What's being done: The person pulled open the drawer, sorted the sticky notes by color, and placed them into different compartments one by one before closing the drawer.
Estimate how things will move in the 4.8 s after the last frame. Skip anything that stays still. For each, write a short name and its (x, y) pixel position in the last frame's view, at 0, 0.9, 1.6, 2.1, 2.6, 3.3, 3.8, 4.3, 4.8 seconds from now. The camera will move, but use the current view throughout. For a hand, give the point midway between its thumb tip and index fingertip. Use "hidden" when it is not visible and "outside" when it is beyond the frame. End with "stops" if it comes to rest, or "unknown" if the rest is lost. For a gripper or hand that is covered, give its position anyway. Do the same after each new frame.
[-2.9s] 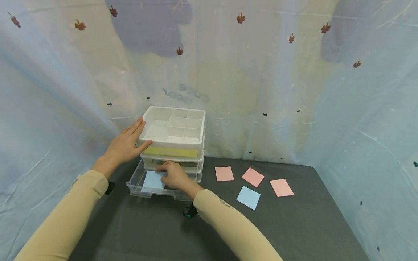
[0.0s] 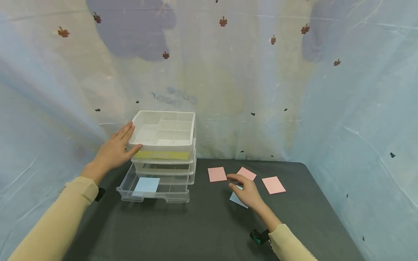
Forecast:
blue sticky note: (239, 198) (241, 197) (241, 196) (242, 197) (242, 197) (242, 194) (235, 187) (220, 180) (202, 176)
right hand: (225, 181) (243, 192) (241, 195) (241, 193) (242, 189) (242, 186) (238, 178) (224, 172) (204, 168)

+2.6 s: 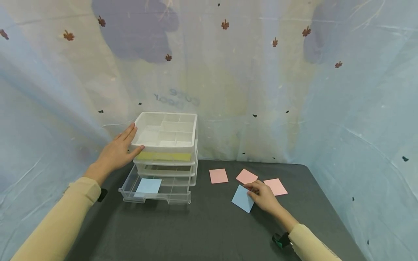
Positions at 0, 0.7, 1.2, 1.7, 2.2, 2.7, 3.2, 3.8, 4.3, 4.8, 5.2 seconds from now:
blue sticky note: (244, 199) (243, 196) (237, 188) (222, 181) (204, 177) (183, 179) (174, 185) (170, 188) stops
right hand: (244, 191) (244, 187) (239, 180) (226, 174) (206, 169) (184, 171) (171, 178) (166, 182) stops

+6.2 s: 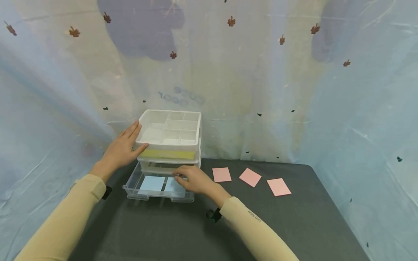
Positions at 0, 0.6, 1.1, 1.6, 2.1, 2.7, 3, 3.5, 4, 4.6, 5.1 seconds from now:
clear plastic drawer: (161, 186) (161, 186) (161, 186) (161, 186) (161, 186) (160, 186) (161, 185) (161, 183) (162, 180) (166, 174) (167, 172)
right hand: (169, 177) (167, 181) (155, 196) (150, 206) (153, 200) (155, 197) (155, 196) (156, 193) (157, 188) (160, 181) (162, 176)

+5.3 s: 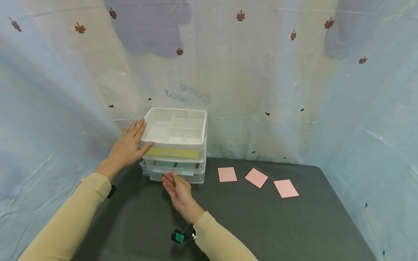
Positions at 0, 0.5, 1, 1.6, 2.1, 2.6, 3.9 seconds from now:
right hand: (168, 173) (169, 170) (171, 167) (169, 173) (173, 179) (176, 178) (172, 190)

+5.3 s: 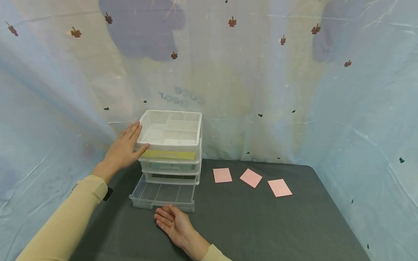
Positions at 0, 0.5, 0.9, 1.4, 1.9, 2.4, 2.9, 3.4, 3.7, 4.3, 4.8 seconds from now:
right hand: (162, 208) (161, 203) (174, 187) (199, 174) (217, 167) (224, 167) (223, 172) (222, 174) (222, 177) (226, 177) (227, 176)

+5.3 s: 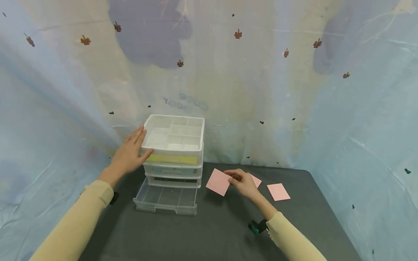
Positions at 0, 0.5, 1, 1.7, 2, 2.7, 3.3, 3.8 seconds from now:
pink sticky note: (219, 182) (197, 184) (178, 184) (160, 188) (157, 192) (151, 195) stops
right hand: (224, 177) (203, 179) (183, 179) (162, 184) (159, 186) (155, 190) stops

